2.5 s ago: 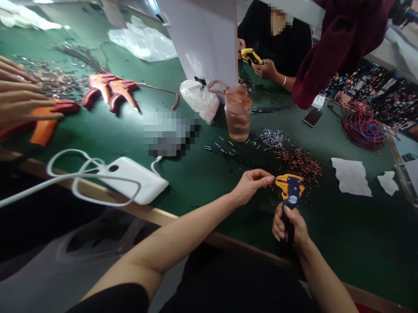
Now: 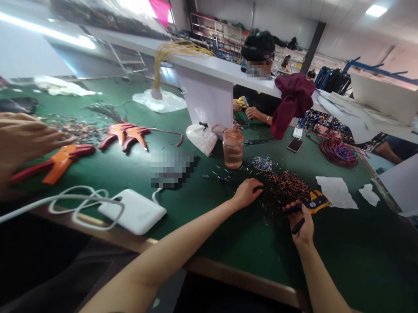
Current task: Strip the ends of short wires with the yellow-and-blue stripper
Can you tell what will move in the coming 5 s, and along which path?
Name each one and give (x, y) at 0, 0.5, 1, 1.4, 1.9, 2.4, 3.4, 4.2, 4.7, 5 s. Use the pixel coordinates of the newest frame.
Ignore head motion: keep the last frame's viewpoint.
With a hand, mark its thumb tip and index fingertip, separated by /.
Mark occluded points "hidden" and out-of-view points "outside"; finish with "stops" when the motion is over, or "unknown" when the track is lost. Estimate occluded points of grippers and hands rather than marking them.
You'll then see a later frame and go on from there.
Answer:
yellow-and-blue wire stripper: (312, 205) (327, 208) (318, 202) (301, 203) (324, 206) (315, 207) (310, 204) (305, 206) (293, 208) (291, 209)
short thin dark wire: hidden hidden hidden (265, 196) (245, 178) (267, 220) (255, 194) (250, 190) (248, 188) (245, 182)
left hand: (262, 191)/(264, 188) (262, 197)/(262, 200) (259, 190)/(261, 191) (266, 203)/(268, 198) (245, 179)/(248, 179) (270, 223)/(272, 218) (266, 188)/(266, 193) (265, 190)/(261, 190) (264, 189)/(259, 189) (263, 186)/(258, 185)
right hand: (302, 205)/(299, 203) (316, 204)/(315, 202) (309, 206)/(304, 199) (291, 212)/(284, 202) (310, 210)/(309, 199) (301, 211)/(300, 200) (292, 211)/(292, 204) (289, 214)/(285, 211) (281, 218)/(279, 214) (280, 223)/(277, 217)

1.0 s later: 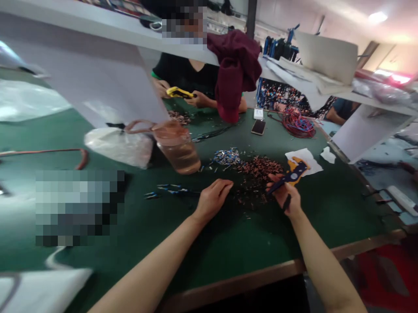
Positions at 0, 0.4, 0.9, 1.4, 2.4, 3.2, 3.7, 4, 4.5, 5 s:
yellow-and-blue wire stripper: (293, 176) (278, 183) (299, 178) (291, 182) (286, 180) (282, 184) (272, 190) (270, 192) (269, 194) (269, 197)
short thin dark wire: hidden (240, 188) (209, 177) (248, 212) (226, 191) (219, 189) (215, 188) (209, 183) stops
left hand: (231, 184)/(234, 185) (243, 195)/(245, 189) (209, 178)/(214, 176) (252, 214)/(253, 207) (237, 181)/(240, 185) (237, 183)/(232, 184) (236, 182)/(230, 185) (232, 180)/(227, 180) (232, 181)/(228, 179) (235, 182)/(231, 180)
right hand: (286, 182)/(280, 177) (271, 195)/(262, 187) (288, 186)/(285, 176) (280, 190)/(276, 180) (272, 192)/(270, 186) (269, 197)/(265, 195) (262, 205)/(259, 201) (263, 209)/(258, 205) (264, 213)/(257, 208) (263, 216)/(259, 215)

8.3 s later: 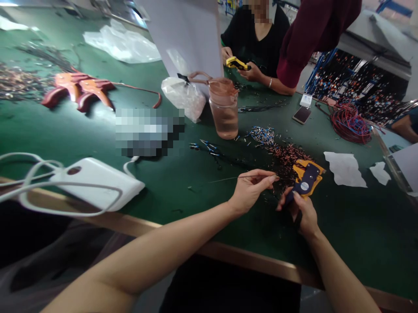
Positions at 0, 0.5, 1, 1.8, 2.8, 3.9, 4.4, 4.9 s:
yellow-and-blue wire stripper: (306, 183) (297, 188) (295, 190) (299, 189) (295, 181) stops
short thin dark wire: (235, 177) (231, 165) (235, 161) (230, 161) (235, 174) (232, 168) (236, 173) (235, 173)
left hand: (277, 178)/(276, 176) (271, 166)/(269, 169) (272, 167)/(270, 171) (268, 161)/(265, 166) (276, 176)/(275, 178) (273, 169)/(271, 172) (275, 175)/(274, 177) (276, 177)/(275, 179)
right hand: (293, 192)/(285, 195) (293, 208)/(277, 205) (293, 209)/(278, 210) (287, 202)/(278, 195) (278, 195)/(275, 192) (282, 197)/(275, 195) (281, 195)/(278, 191) (279, 196)/(277, 191)

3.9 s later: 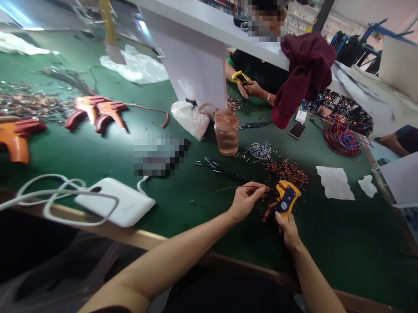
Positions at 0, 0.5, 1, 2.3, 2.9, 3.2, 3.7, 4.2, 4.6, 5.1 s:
short thin dark wire: (233, 187) (235, 191) (235, 191) (236, 190) (230, 181) (231, 181) (232, 180) (231, 182) (237, 190) (239, 193)
left hand: (267, 188)/(266, 190) (270, 193)/(269, 194) (270, 195)/(269, 195) (272, 196)/(273, 198) (266, 185)/(265, 187) (268, 186)/(267, 190) (265, 183)/(263, 184) (265, 184)/(263, 185) (271, 195)/(270, 195) (272, 199)/(273, 201)
right hand: (275, 213)/(270, 210) (275, 211)/(273, 206) (273, 211)/(272, 206) (277, 210)/(276, 220) (283, 217)/(269, 219) (282, 219)/(269, 222) (280, 216)/(276, 225) (280, 211)/(276, 205) (273, 212)/(269, 210) (275, 210)/(271, 211)

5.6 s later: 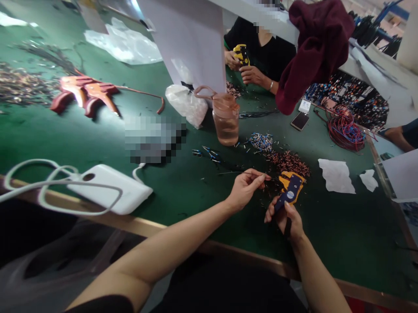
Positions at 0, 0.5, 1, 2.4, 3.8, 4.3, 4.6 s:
short thin dark wire: (236, 171) (238, 170) (237, 170) (239, 186) (239, 172) (239, 171) (234, 174)
left hand: (268, 177)/(266, 179) (269, 177)/(266, 179) (269, 178)/(266, 180) (273, 194)/(273, 195) (270, 180)/(266, 183) (267, 176)/(264, 177) (265, 176)/(263, 177)
right hand: (284, 203)/(273, 203) (284, 212)/(269, 212) (280, 214)/(272, 219) (274, 204)/(269, 209) (280, 213)/(270, 219) (280, 212)/(270, 209) (278, 204)/(274, 198)

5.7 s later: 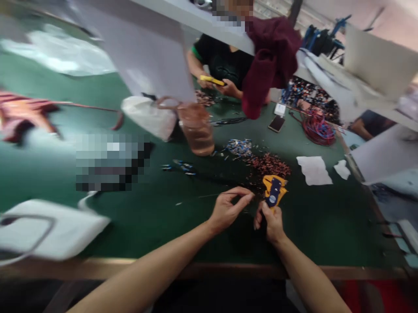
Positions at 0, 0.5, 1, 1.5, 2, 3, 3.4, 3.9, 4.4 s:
yellow-and-blue wire stripper: (274, 194) (266, 193) (265, 195) (265, 198) (269, 194) (270, 195) (271, 197) (266, 196) (266, 199)
short thin dark wire: (217, 195) (211, 180) (211, 181) (213, 180) (214, 180) (219, 193) (222, 195) (213, 181) (216, 182)
left hand: (252, 196)/(251, 199) (244, 180)/(242, 182) (245, 180)/(243, 183) (246, 181)/(245, 184) (246, 181)/(244, 184) (256, 196)/(255, 198) (257, 199)/(257, 201) (245, 181)/(244, 183) (248, 185)/(247, 186)
right hand: (260, 202)/(258, 214) (263, 204)/(252, 205) (264, 208)/(250, 210) (264, 212)/(250, 217) (264, 209)/(259, 219) (254, 212)/(252, 208) (257, 209)/(256, 221) (264, 210)/(252, 214) (265, 216)/(252, 221)

